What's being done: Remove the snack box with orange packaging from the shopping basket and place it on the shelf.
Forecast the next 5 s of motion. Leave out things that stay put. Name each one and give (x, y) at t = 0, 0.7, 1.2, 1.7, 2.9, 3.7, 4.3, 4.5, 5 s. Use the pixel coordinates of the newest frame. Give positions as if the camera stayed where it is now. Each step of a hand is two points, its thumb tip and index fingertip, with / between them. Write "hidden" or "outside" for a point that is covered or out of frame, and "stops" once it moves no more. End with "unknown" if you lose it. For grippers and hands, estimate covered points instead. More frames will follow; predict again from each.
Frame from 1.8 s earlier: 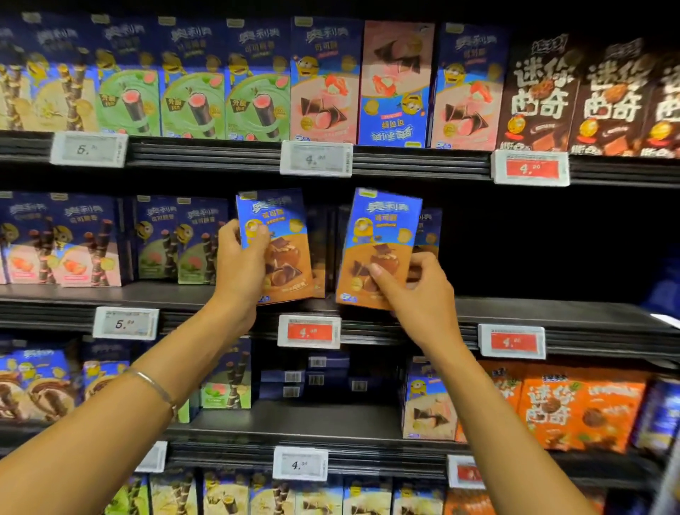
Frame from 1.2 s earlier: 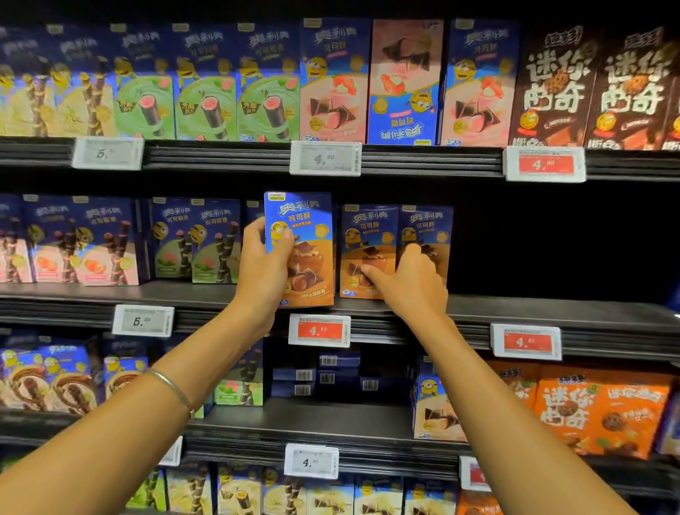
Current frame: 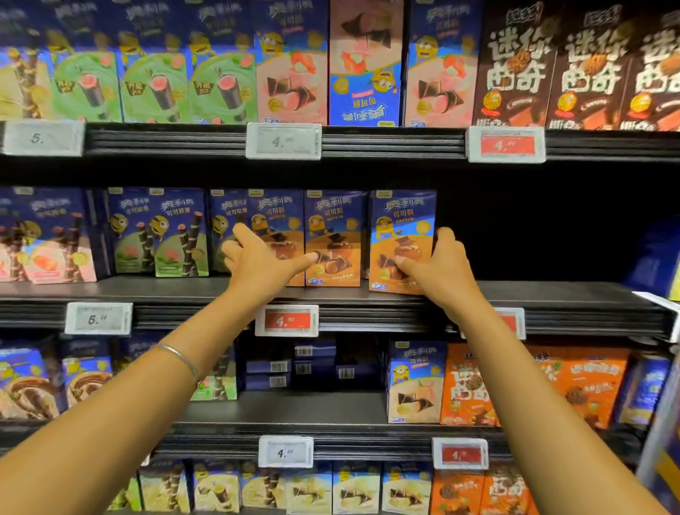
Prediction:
left hand: (315, 255)/(247, 232) (316, 256)/(240, 223) (317, 256)/(237, 223) (285, 236)/(237, 211) outside outside outside outside outside
right hand: (396, 257)/(424, 239) (387, 267)/(401, 254) (390, 263)/(400, 251) (422, 245)/(437, 229) outside outside outside outside outside

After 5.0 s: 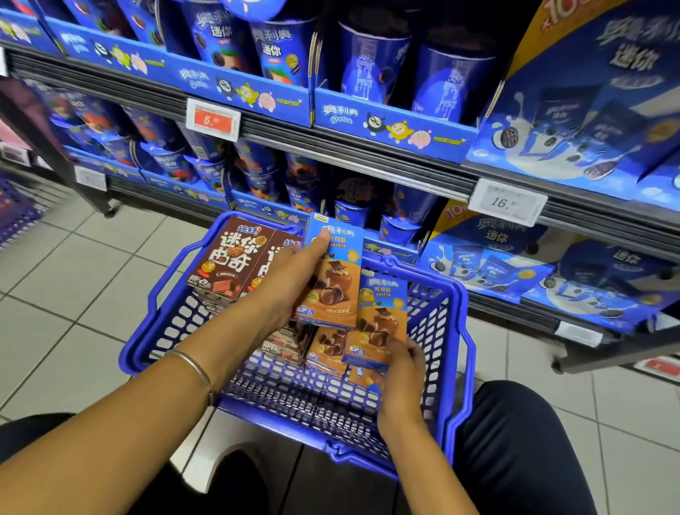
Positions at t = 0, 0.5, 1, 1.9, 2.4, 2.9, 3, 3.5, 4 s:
orange and blue Oreo box: (330, 272) (317, 271) (294, 261) (300, 260) hidden hidden hidden hidden hidden
orange and blue Oreo box: (377, 322) (354, 257) (332, 243) (329, 251) hidden hidden hidden hidden hidden
orange and blue Oreo box: (329, 349) (329, 349) (335, 339) (381, 260) (356, 243) (344, 237) (344, 235) stops
orange Oreo box with sideways print: (367, 377) (367, 377) (367, 377) (367, 377) (367, 377) (374, 346) (371, 346) (370, 349) (327, 346)
left hand: (330, 233)/(336, 259) (353, 232)/(345, 246) (336, 235)/(324, 235) (345, 237)/(332, 235) (346, 213)/(314, 229) (347, 240)/(314, 225) (345, 241)/(317, 225) (343, 235)/(315, 216) (346, 237)/(319, 214)
right hand: (390, 342)/(392, 336) (363, 281)/(361, 276) (335, 361)/(358, 354) (399, 280)/(379, 270) (364, 253)/(359, 241) (359, 367)/(391, 365) (358, 367)/(395, 360) (358, 357)/(385, 361) (326, 343)/(345, 355)

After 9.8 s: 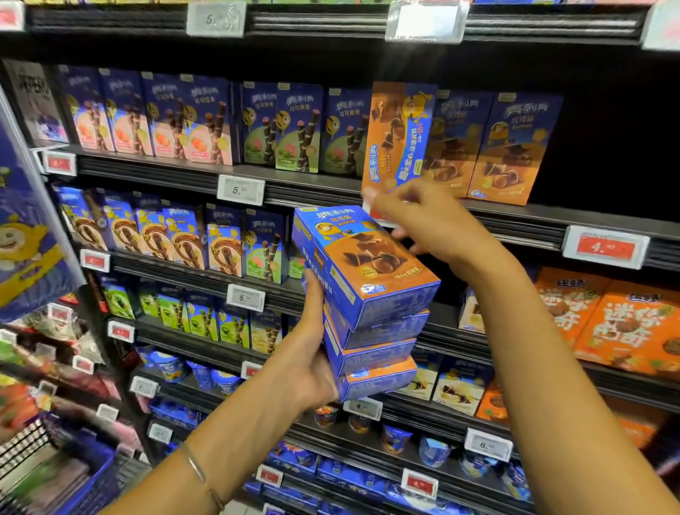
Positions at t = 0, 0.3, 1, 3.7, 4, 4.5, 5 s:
orange and blue Oreo box: (374, 378) (379, 370) (408, 358) (481, 325) (429, 224) (422, 133) (421, 143)
orange and blue Oreo box: (372, 354) (376, 345) (403, 337) (477, 260) (498, 209) (531, 134) (498, 153)
orange and blue Oreo box: (377, 328) (384, 321) (412, 258) (548, 74) (548, 74) (548, 74) hidden
orange and blue Oreo box: (363, 258) (377, 255) (489, 142) (572, 116) stops
left hand: (320, 268)/(377, 303) (324, 262)/(381, 292) (351, 253)/(409, 290) (449, 203)/(473, 234) (457, 161)/(478, 186) (414, 108)/(407, 111) (414, 112)/(396, 110)
right hand: (361, 190)/(378, 213) (367, 217)/(384, 249) (509, 121)/(538, 110) (478, 235)/(477, 238) (510, 187)/(509, 177) (539, 130)/(585, 102) (498, 157)/(570, 129)

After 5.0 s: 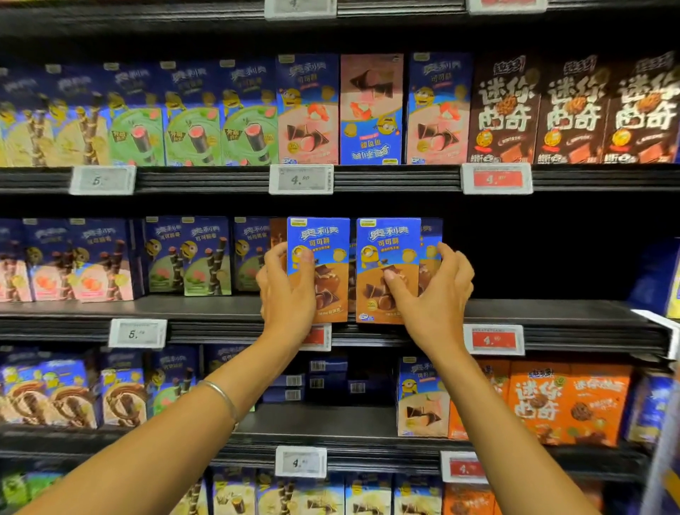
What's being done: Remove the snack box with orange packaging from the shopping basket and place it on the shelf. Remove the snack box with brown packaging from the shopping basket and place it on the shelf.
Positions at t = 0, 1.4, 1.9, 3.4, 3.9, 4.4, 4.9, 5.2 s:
left hand: (307, 246)/(293, 242) (335, 267)/(255, 239) (279, 503)/(278, 486) outside outside outside outside outside
right hand: (387, 275)/(437, 246) (391, 265)/(437, 253) outside outside outside outside outside outside

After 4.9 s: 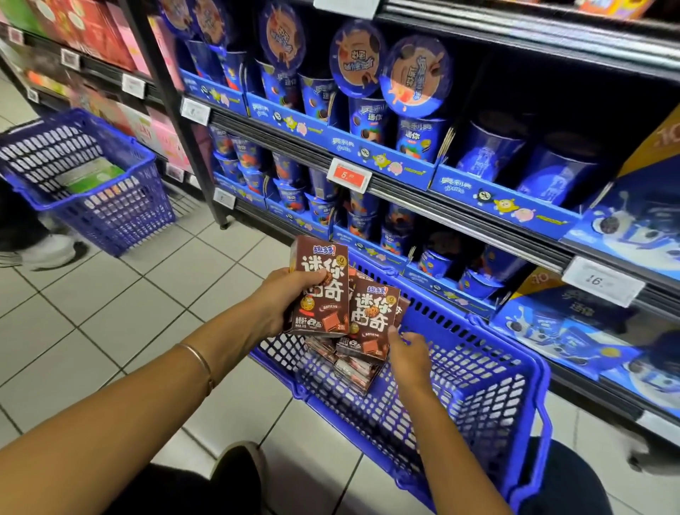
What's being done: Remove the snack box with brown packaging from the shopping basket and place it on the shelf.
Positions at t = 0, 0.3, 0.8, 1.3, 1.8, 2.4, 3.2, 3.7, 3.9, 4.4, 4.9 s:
brown mini cookie box: (320, 287) (320, 291) (316, 284) (332, 315) (329, 316) (331, 316) hidden hidden hidden hidden hidden
brown mini cookie box: (370, 317) (377, 318) (362, 268) (339, 264) (339, 261) (344, 266) hidden hidden hidden hidden hidden
brown mini cookie box: (391, 306) (391, 306) (391, 306) (375, 321) (384, 328) (408, 267) (354, 254) (358, 256) (360, 255) (359, 259) (369, 266)
brown mini cookie box: hidden hidden hidden hidden hidden (371, 338) (371, 338) (372, 334) (374, 332) (397, 326) (426, 266)
left hand: (329, 278)/(321, 283) (328, 283)/(318, 287) (341, 236)/(358, 269) (340, 257)/(342, 270) (339, 254)/(342, 270) (342, 247)/(341, 267) (361, 260)/(346, 250) (360, 259)/(341, 247) (360, 257)/(342, 247) (361, 258)/(344, 252) (385, 268)/(358, 250)
right hand: (392, 329)/(399, 337) (390, 330)/(389, 356) (378, 284)/(369, 299) (390, 307)/(395, 326) (388, 337)/(390, 342) (422, 275)/(418, 281) (375, 265)/(373, 254) (360, 339)/(388, 356) (358, 344)/(376, 354) (402, 345)/(417, 342) (437, 298)/(430, 281)

